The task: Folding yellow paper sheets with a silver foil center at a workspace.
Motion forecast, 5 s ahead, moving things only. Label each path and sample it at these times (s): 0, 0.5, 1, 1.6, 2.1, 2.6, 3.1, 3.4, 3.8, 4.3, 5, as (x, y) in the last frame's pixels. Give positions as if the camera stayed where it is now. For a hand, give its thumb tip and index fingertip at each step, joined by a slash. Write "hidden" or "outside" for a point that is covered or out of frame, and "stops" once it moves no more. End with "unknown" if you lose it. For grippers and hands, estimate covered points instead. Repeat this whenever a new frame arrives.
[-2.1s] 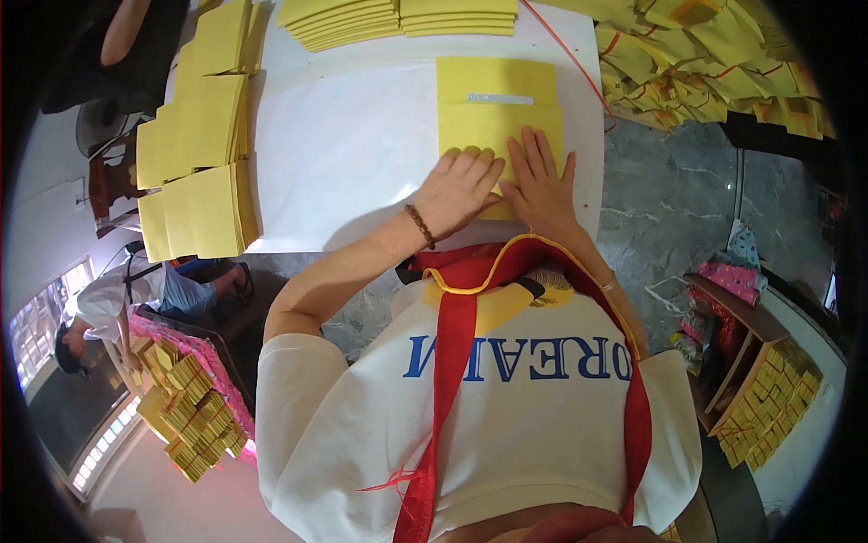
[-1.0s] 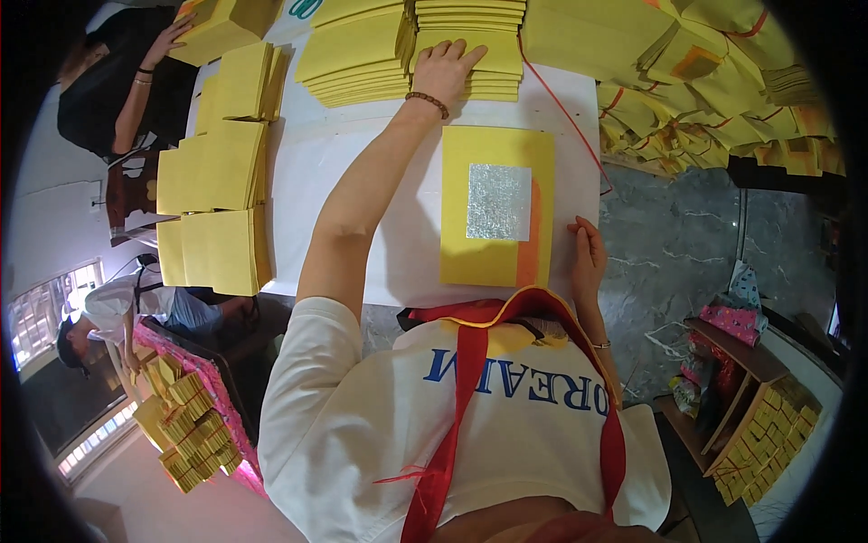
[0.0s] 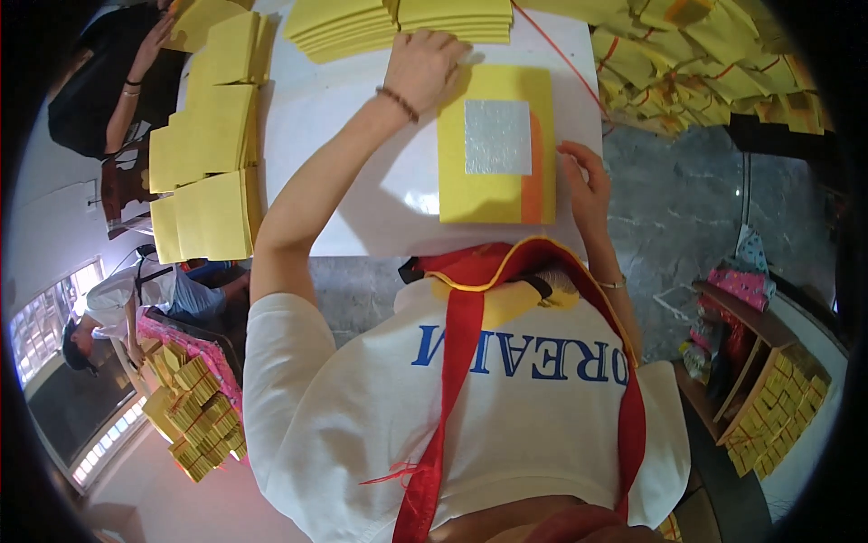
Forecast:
yellow foil paper sheets: (496, 141) (496, 141) (495, 143) (496, 138) (495, 136) (496, 135) (495, 134) (494, 133) (493, 132) (497, 137) (498, 167)
left hand: (457, 73)/(469, 49) (483, 225)/(491, 172) (484, 224)/(497, 187) (487, 207)/(484, 201) (486, 201)/(483, 196) (483, 191)/(480, 190) (480, 186)/(482, 186) (481, 187)/(482, 189) (479, 183)/(480, 185) (456, 188)/(469, 153) (450, 188)/(457, 175)
right hand: (567, 159)/(564, 144) (557, 155)/(555, 135) (552, 170)/(548, 152) (556, 168)/(542, 162) (555, 166)/(541, 161) (560, 163)/(542, 162) (562, 162)/(543, 160) (561, 162)/(542, 160) (555, 168)/(544, 160) (537, 187)/(541, 164) (538, 198)/(536, 181)

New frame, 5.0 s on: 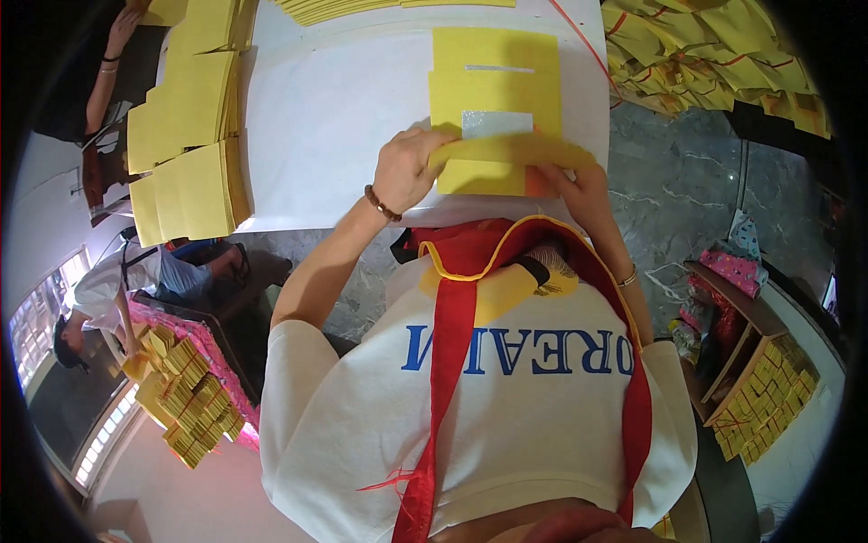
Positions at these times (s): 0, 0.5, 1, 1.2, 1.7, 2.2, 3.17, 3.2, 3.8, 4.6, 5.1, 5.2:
yellow foil paper sheets: (502, 136) (494, 113) (497, 114) (497, 112) (496, 112) (491, 106) outside outside outside stops
left hand: (449, 156)/(457, 142) (450, 130)/(424, 83) (455, 117)/(422, 73) (515, 132)/(518, 84) (501, 133)/(512, 100) (471, 155)/(494, 117) outside outside outside (435, 105)/(417, 82) (468, 160)/(466, 127) (486, 185)/(497, 155)
right hand: (543, 170)/(541, 153) (539, 137)/(546, 106) (539, 132)/(546, 106) (539, 129)/(545, 104) (486, 128)/(498, 82) (509, 117)/(528, 70) (607, 144)/(611, 128) (607, 144)/(610, 128) (594, 137)/(594, 121) (554, 124)/(555, 99) (572, 128)/(572, 108) (574, 128)/(573, 107)

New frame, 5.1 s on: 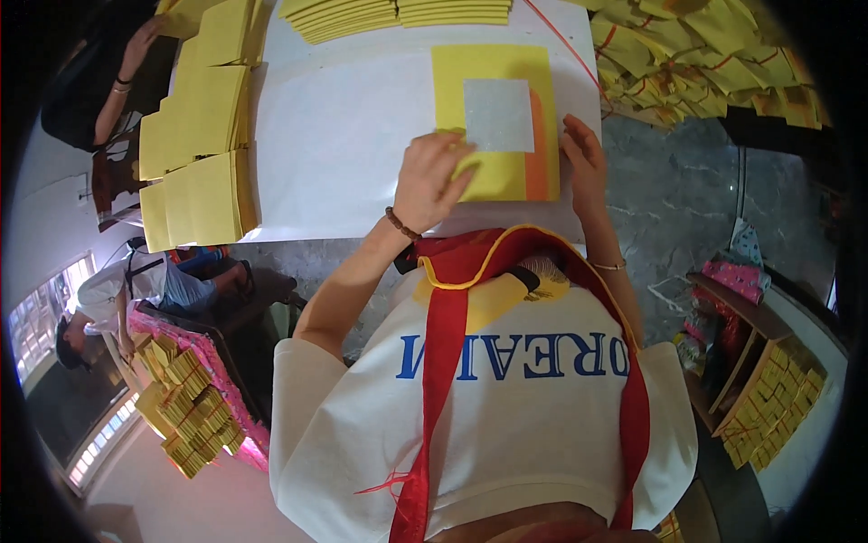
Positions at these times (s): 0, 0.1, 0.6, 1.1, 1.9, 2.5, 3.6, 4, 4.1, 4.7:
left hand: (465, 169)/(463, 137) (484, 193)/(492, 163) (491, 207)/(495, 153) (484, 203)/(496, 174) (486, 171)/(481, 167) (480, 166)/(478, 165) (470, 158)/(455, 107) (459, 156)/(466, 133) (455, 156)/(465, 136) (456, 126)/(454, 122)
right hand: (564, 136)/(564, 118) (567, 136)/(565, 116) (585, 138)/(571, 111) (577, 150)/(556, 124) (579, 142)/(547, 134) (569, 144)/(547, 134) (541, 180)/(543, 151) (539, 167)/(552, 129) (541, 169)/(550, 135) (541, 132)/(552, 103)

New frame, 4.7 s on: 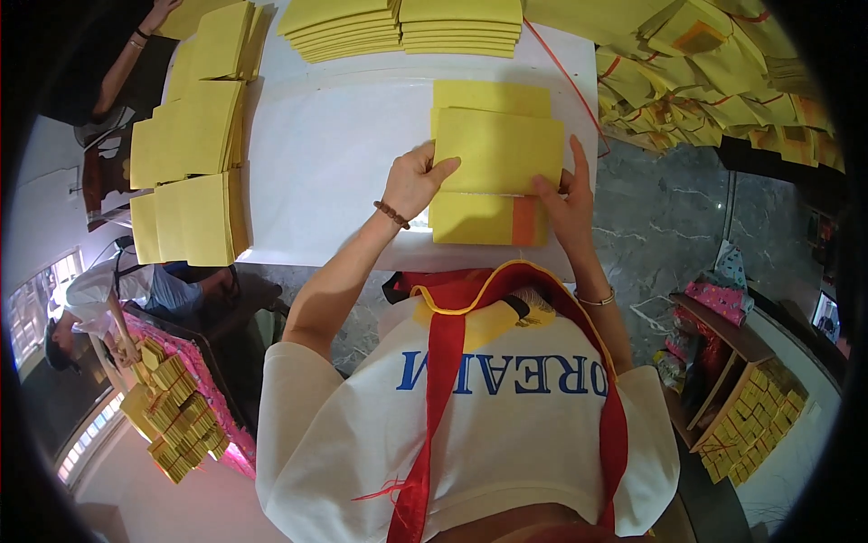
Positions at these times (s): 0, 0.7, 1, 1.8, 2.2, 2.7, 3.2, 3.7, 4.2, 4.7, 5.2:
yellow foil paper sheets: (498, 152) (494, 148) (493, 151) (494, 148) (496, 148) outside (468, 0) (466, 1) hidden hidden hidden
left hand: (454, 162)/(452, 155) (458, 147)/(436, 125) (518, 177)/(519, 134) (488, 203)/(488, 152) (492, 180)/(516, 147) outside (463, 23)/(476, 5) (461, 29)/outside (475, 243)/(495, 212) (475, 239)/(485, 201) (479, 232)/(484, 214)
right hand: (539, 176)/(552, 145) (535, 166)/(542, 148) (533, 165)/(540, 147) (486, 171)/(497, 127) (566, 135)/(564, 105) (612, 177)/(608, 162) (611, 178)/(607, 164) (581, 169)/(578, 156) (551, 179)/(549, 165) (553, 176)/(551, 148) (545, 193)/(539, 177)

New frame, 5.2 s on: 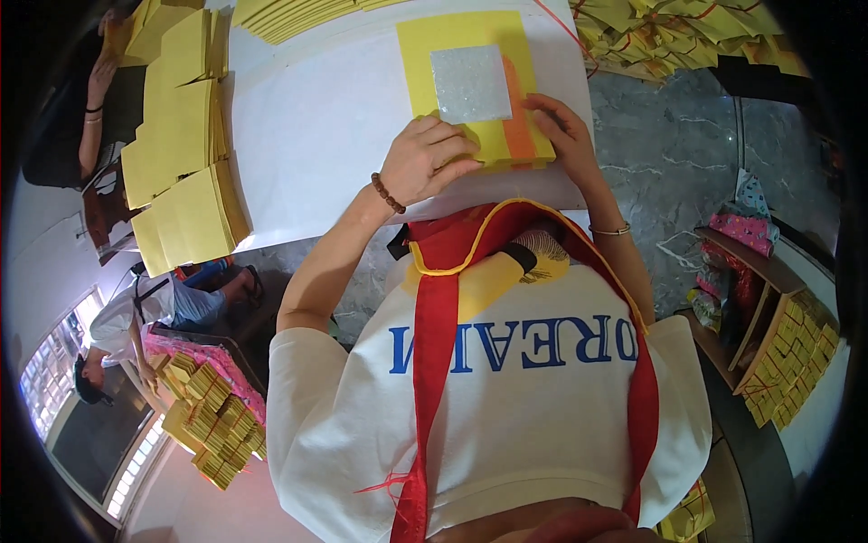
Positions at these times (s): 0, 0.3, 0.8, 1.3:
left hand: (473, 166)/(473, 146) (471, 155)/(468, 150) (470, 148)/(468, 146) (466, 154)/(465, 135)
right hand: (536, 116)/(527, 103) (537, 113)/(527, 101) (536, 113)/(527, 97) (532, 134)/(522, 117)

